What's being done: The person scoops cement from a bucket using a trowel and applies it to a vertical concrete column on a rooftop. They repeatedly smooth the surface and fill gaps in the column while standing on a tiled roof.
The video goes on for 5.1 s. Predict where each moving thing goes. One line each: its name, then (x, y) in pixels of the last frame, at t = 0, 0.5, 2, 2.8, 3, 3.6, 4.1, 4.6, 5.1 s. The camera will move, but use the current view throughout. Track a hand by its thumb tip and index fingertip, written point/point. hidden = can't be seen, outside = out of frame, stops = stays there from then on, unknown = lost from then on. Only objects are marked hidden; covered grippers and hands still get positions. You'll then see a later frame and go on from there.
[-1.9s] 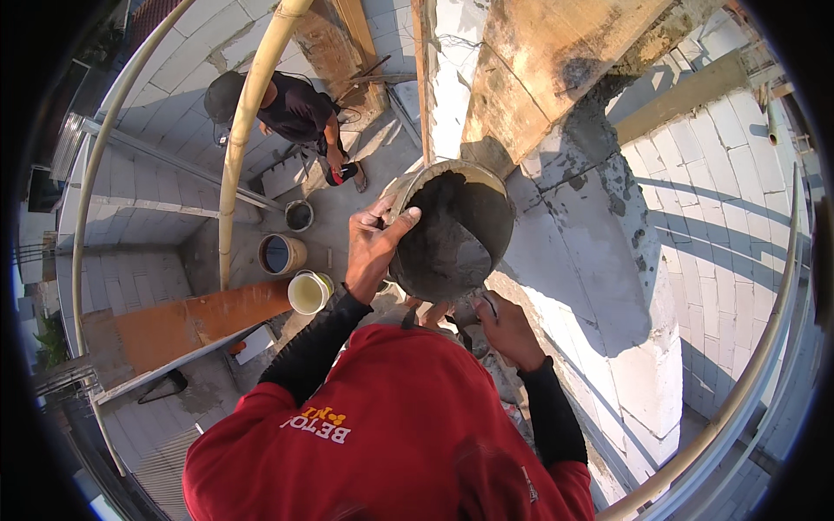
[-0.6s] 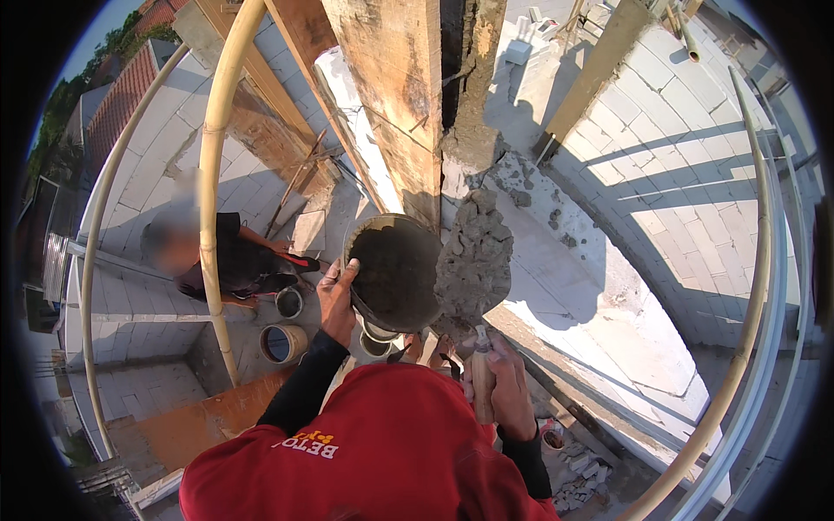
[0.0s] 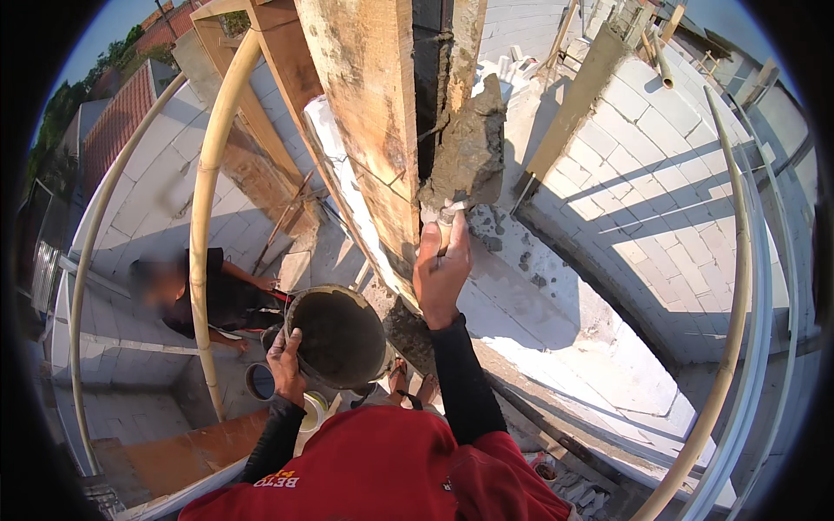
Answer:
steel trowel with wooden handle: (463, 182) (434, 337) (412, 342) (491, 161) (541, 190) (470, 233) (426, 322) (366, 294) (344, 316)
small dark mortar bucket: (335, 336) (360, 326) (392, 311) (346, 329) (349, 329) (367, 327) (356, 325) (321, 333) (306, 326)
left hand: (297, 332)/(298, 321) (326, 319)/(326, 308) (348, 300)/(350, 290) (307, 321)/(309, 312) (309, 324)/(312, 316) (329, 319)/(334, 313) (337, 312)/(334, 302) (317, 315)/(311, 299) (286, 310)/(278, 305)
right hand: (445, 231)/(486, 214) (438, 374)/(447, 358) (430, 385)/(417, 390) (447, 222)/(482, 200) (492, 259)/(494, 241) (434, 266)/(427, 270) (438, 366)/(444, 347) (383, 339)/(379, 315) (373, 338)/(368, 321)

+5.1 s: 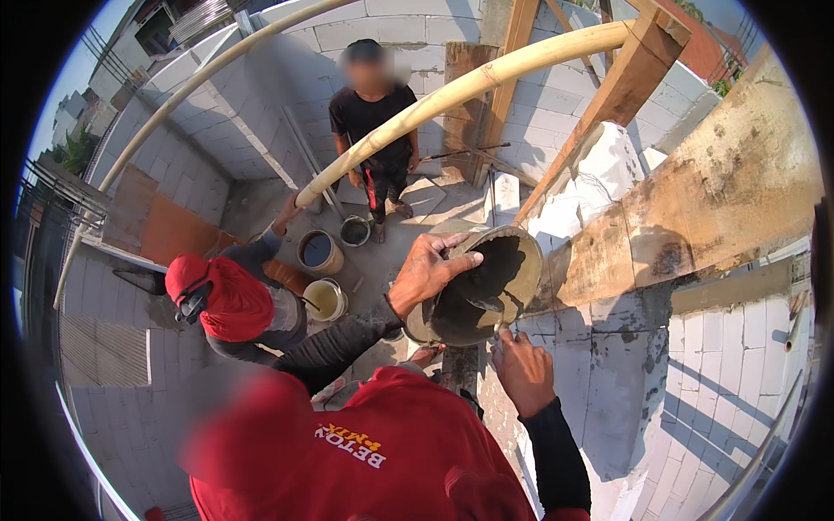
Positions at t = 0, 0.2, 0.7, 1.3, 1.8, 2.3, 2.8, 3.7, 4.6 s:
steel trowel with wooden handle: (500, 302) (498, 289) (513, 291) (493, 299) (508, 325) (587, 385) (698, 343) (650, 359) (520, 265)
small dark mortar bucket: (480, 287) (484, 273) (476, 280) (517, 272) (526, 303) (509, 307) (479, 303) (511, 317) (498, 282)
left hand: (482, 261)/(468, 244) (474, 251)/(472, 231) (479, 266)/(474, 241) (492, 266)/(495, 241) (501, 288)/(504, 268) (492, 278)/(498, 271) (461, 271)/(467, 265) (489, 286)/(495, 281) (484, 259)/(487, 235)
right hand: (505, 340)/(513, 324) (504, 333)/(512, 321) (502, 325)/(507, 331) (497, 335)/(473, 333) (514, 370)/(490, 364) (558, 439)/(543, 417) (654, 338)/(668, 340) (633, 374)/(614, 365) (505, 330)/(526, 301)

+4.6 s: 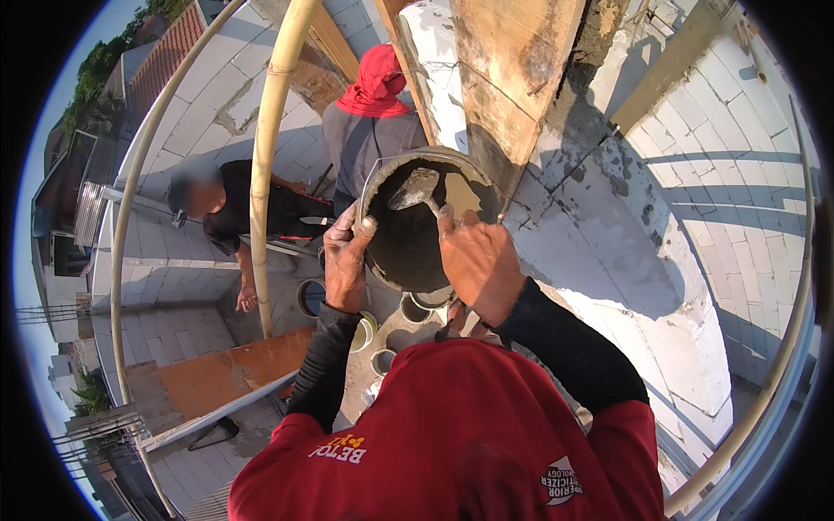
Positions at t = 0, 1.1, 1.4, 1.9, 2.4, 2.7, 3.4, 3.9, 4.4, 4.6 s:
steel trowel with wooden handle: (421, 194) (423, 216) (373, 234) (530, 218) (623, 145) (655, 190) (518, 264) (511, 273) (481, 282) (476, 281)
small dark mortar bucket: (427, 219) (415, 208) (410, 200) (378, 228) (357, 309) (375, 336) (410, 356) (413, 307) stops
left hand: (376, 218)/(372, 194) (346, 208)/(339, 192) (314, 223)/(312, 195) (327, 245)/(331, 233) (325, 318)/(321, 318) (347, 359)/(349, 361) (405, 364)/(396, 371) (410, 356)/(412, 363) (434, 351)/(433, 357) (451, 342)/(440, 344)
right hand: (455, 259)/(453, 219) (427, 249)/(435, 240) (408, 247)/(391, 266) (565, 301)/(521, 287) (582, 207)/(589, 188) (577, 244)/(581, 221) (533, 295)/(533, 296) (522, 304)/(526, 301) (496, 296)/(504, 291) (481, 290)/(492, 289)

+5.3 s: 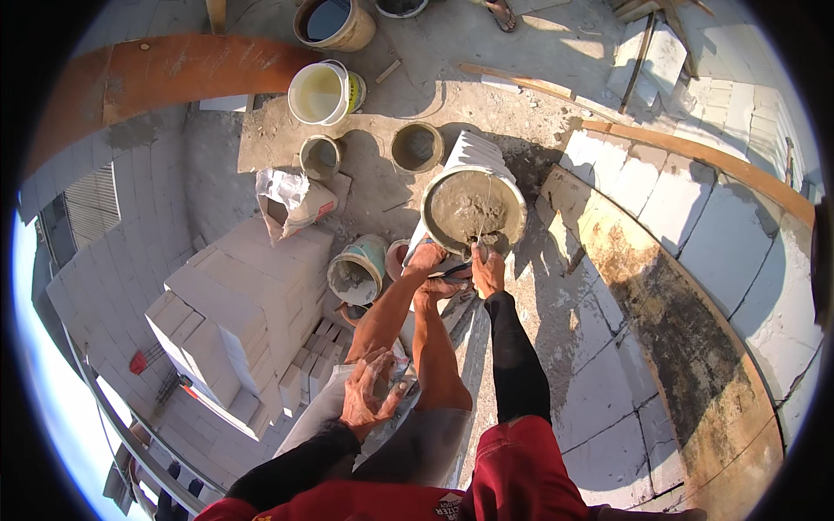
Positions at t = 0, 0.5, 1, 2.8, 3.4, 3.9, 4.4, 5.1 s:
steel trowel with wooden handle: (478, 224) (487, 240) (529, 392) hidden (556, 333) (502, 213) (473, 229) (528, 314)
left hand: (403, 388)/(386, 356) (409, 388)/(395, 354) (386, 342)/(368, 310) (324, 279)/(344, 252) (404, 402)/(402, 379) (385, 403)/(390, 394) (393, 415)/(392, 407) (400, 372)/(405, 370)
right hand: (469, 249)/(484, 254) (485, 281)/(496, 281) (499, 451)/(490, 448) unknown

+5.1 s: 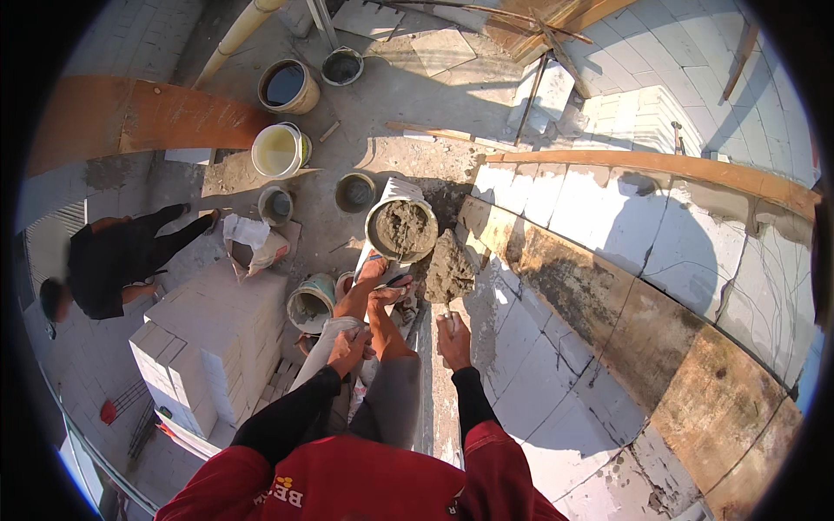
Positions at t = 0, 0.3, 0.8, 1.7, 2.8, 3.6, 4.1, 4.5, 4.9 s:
steel trowel with wooden handle: (447, 280) (514, 431) hidden outside (667, 504) (680, 385) hidden hidden hidden
left hand: (368, 331)/(370, 335) (348, 258)/(352, 251) (321, 205)/(317, 205) (314, 205)/(317, 197) (188, 204)/(198, 199) (539, 457)/(542, 421) unknown
right hand: (440, 319)/(443, 323) (485, 482)/(479, 482) unknown

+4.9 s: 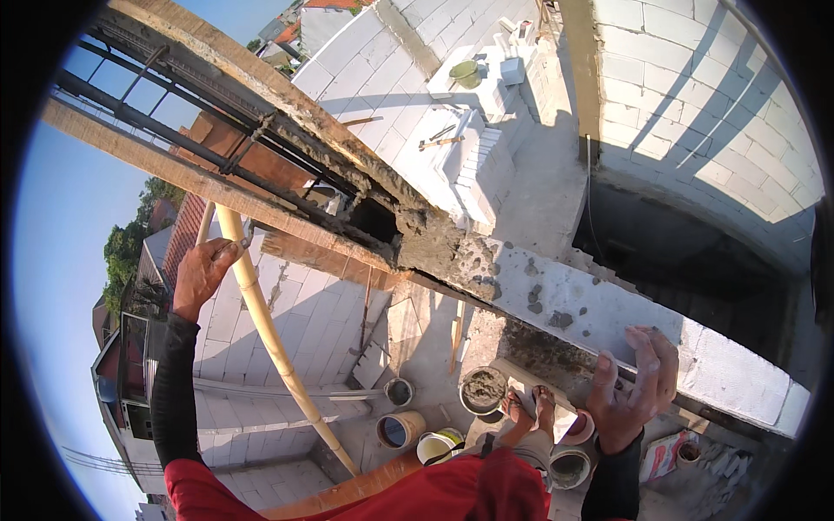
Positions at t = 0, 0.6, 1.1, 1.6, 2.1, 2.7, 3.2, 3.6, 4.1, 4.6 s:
steel trowel with wooden handle: (250, 237) (306, 324) (435, 376) (492, 368) (494, 380) (500, 382) (500, 393) (497, 395) (477, 393) (475, 362)
left hand: (234, 251)/(232, 250) (297, 371)/(320, 369) (417, 432)/(440, 430) (484, 431)/(485, 430) (491, 403)/(490, 409) (504, 411)/(502, 411) (497, 412)/(494, 417) (506, 424)/(499, 426) (499, 449)/(496, 454) (451, 443)/(451, 444)
right hand: (606, 354)/(633, 331) (498, 415)/(508, 392) (441, 408)/(456, 403) (504, 375)/(503, 365) (504, 379)/(504, 375) (507, 384)/(511, 378) (509, 396)/(516, 389) (511, 398)/(515, 391) (495, 410)/(505, 405) (517, 428)/(549, 428)

